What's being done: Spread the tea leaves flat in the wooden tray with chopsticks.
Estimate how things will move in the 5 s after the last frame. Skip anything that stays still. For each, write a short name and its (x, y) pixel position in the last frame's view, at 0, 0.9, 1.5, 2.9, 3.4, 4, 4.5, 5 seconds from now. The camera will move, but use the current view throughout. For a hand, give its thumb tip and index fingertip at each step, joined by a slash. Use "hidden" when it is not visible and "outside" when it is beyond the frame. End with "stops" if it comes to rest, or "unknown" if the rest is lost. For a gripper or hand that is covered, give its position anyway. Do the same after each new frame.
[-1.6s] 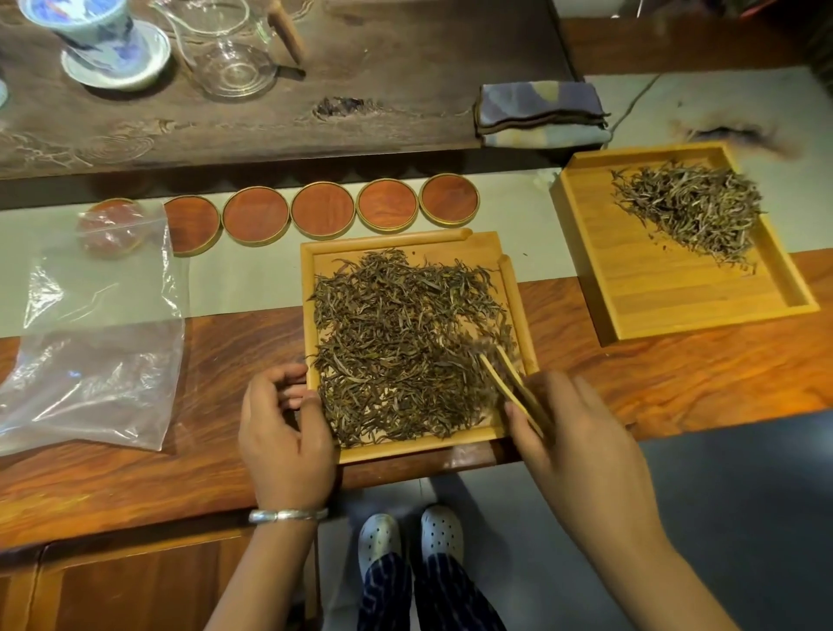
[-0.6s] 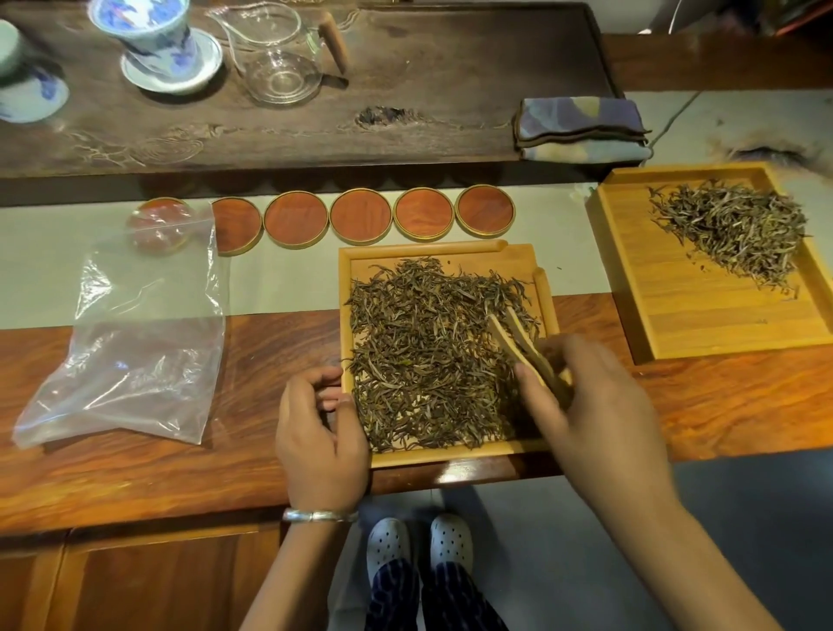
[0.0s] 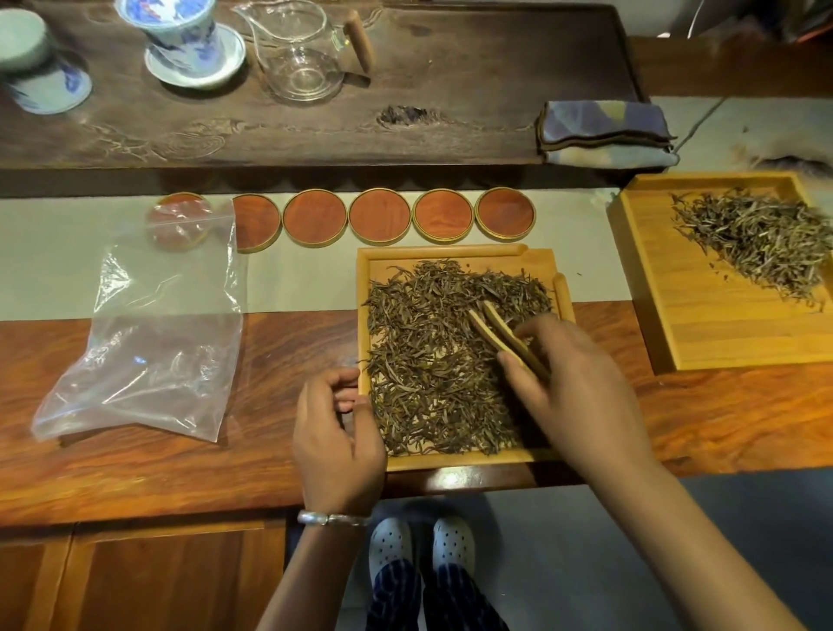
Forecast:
bamboo tea tongs: (513, 346) (495, 320) (462, 314) (425, 367) (457, 311) (542, 326) (529, 311) (527, 375)
right hand: (500, 353)/(514, 334) (484, 330)/(500, 314) (452, 317)/(466, 302) (410, 374)/(426, 358) (447, 314)/(464, 303) (531, 329)/(548, 318) (516, 314)/(533, 304) (514, 383)/(528, 371)

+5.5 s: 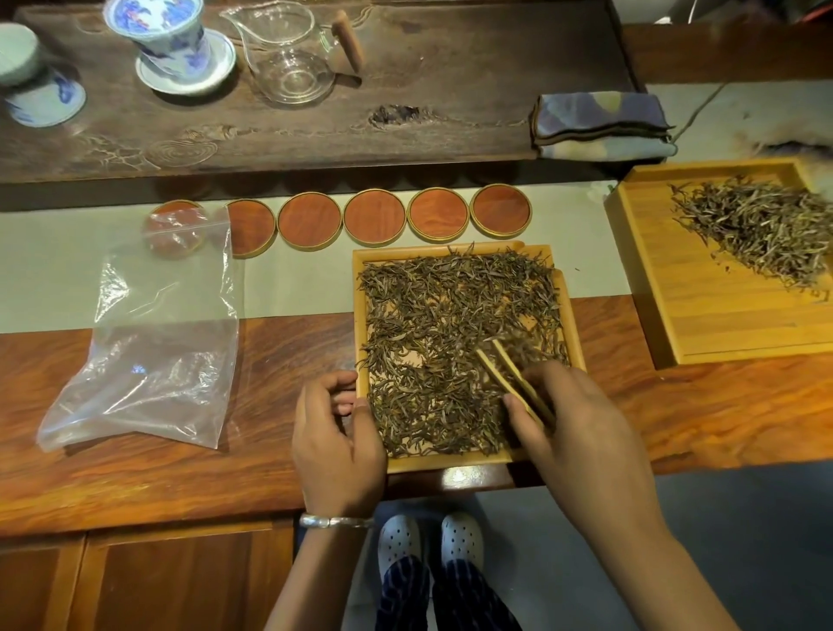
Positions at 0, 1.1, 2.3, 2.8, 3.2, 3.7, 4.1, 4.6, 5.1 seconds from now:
bamboo tea tongs: (518, 386) (409, 378) (462, 435) (432, 462) (456, 447) (471, 386) (509, 360) (469, 371) (451, 358)
right hand: (505, 399)/(520, 383) (397, 375)/(408, 354) (448, 449)/(457, 427) (421, 478)/(432, 447) (446, 463)/(459, 439) (460, 396)/(474, 376) (496, 363)/(512, 349) (458, 381)/(473, 367) (439, 365)/(452, 346)

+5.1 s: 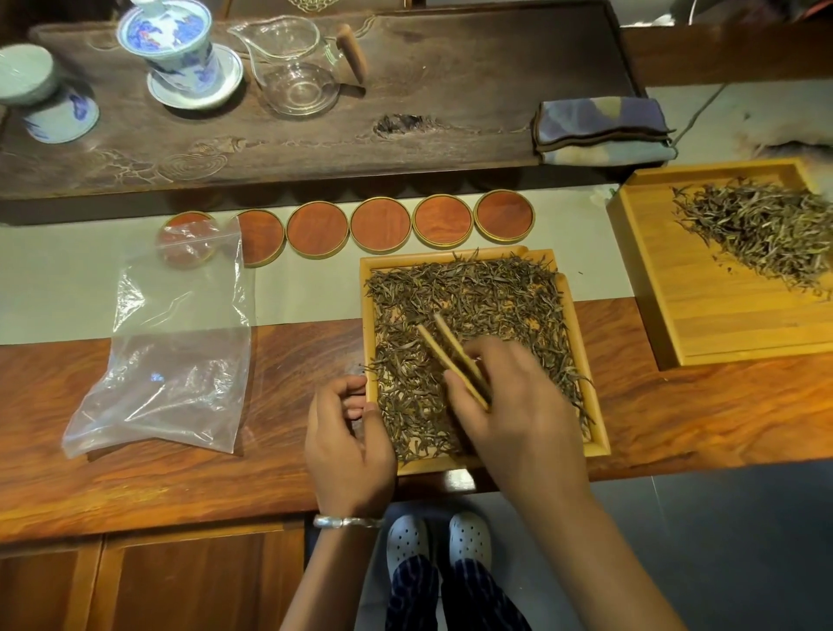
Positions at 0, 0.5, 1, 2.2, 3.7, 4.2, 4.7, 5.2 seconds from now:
square wooden tray of tea leaves: (475, 358) (475, 358) (475, 358) (475, 358) (475, 358) (475, 358) (477, 357) (480, 332)
bamboo tea tongs: (458, 363) (526, 308) (498, 321) (490, 304) (439, 165) (452, 164) stops
left hand: (364, 402)/(363, 378) (366, 403)/(364, 379) (366, 402)/(365, 378) (367, 401)/(364, 379) (357, 344)/(362, 341) (343, 374)/(355, 360) (378, 393)/(374, 372) (364, 376)/(356, 350)
right hand: (446, 370)/(459, 351) (523, 309)/(542, 298) (499, 321)/(514, 307) (484, 309)/(492, 285) (446, 149)/(448, 135) (610, 327)/(593, 296) (585, 347)/(577, 349) (607, 316)/(598, 316)

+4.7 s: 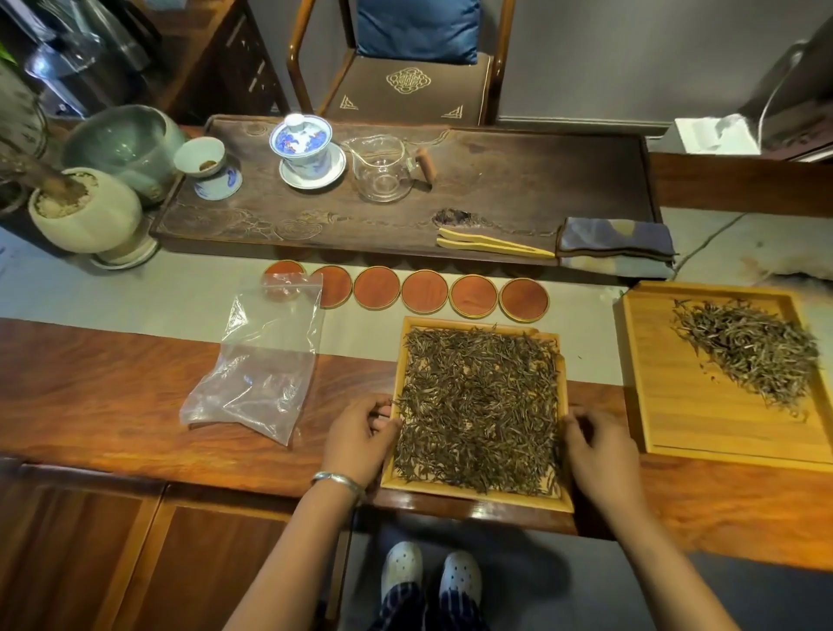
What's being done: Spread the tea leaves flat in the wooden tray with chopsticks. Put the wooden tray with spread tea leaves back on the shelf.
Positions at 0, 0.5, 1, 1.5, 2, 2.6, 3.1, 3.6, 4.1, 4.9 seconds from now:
square wooden tray of tea leaves: (480, 410) (482, 392) (584, 388) (811, 455) outside hidden hidden hidden hidden hidden
left hand: (399, 422)/(399, 406) (391, 408)/(389, 388) (457, 385)/(457, 361) (648, 382)/(655, 361) outside unknown
right hand: (569, 419)/(564, 420) (583, 399)/(578, 397) (743, 427)/(727, 424) outside unknown

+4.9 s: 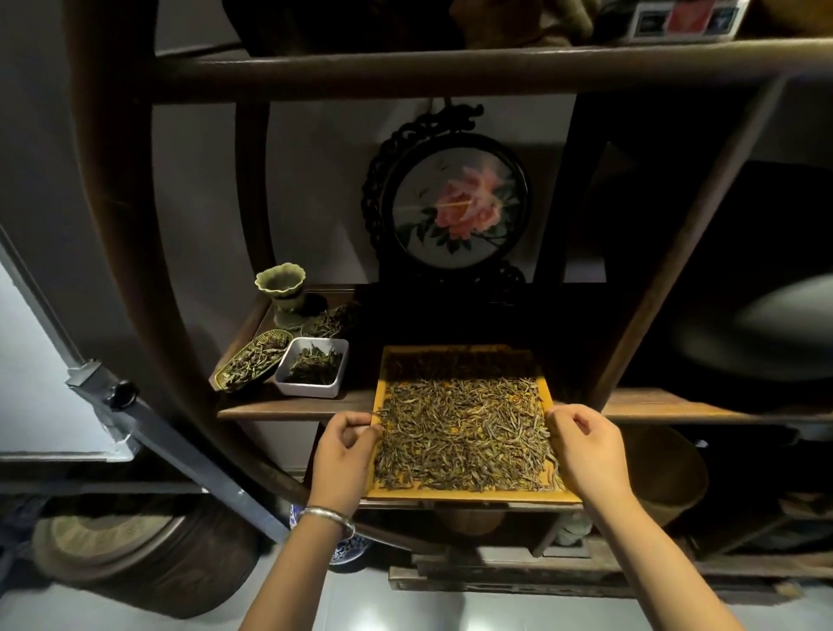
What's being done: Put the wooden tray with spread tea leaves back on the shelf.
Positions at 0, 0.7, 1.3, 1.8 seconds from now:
square wooden tray of tea leaves: (465, 420) (457, 410) (459, 404) (460, 376)
left hand: (376, 427)/(376, 423) (363, 427)/(373, 412) (396, 487)/(378, 405) (401, 449)/(382, 397)
right hand: (553, 411)/(540, 412) (546, 404)/(532, 407) (528, 496)/(533, 408) (522, 453)/(538, 405)

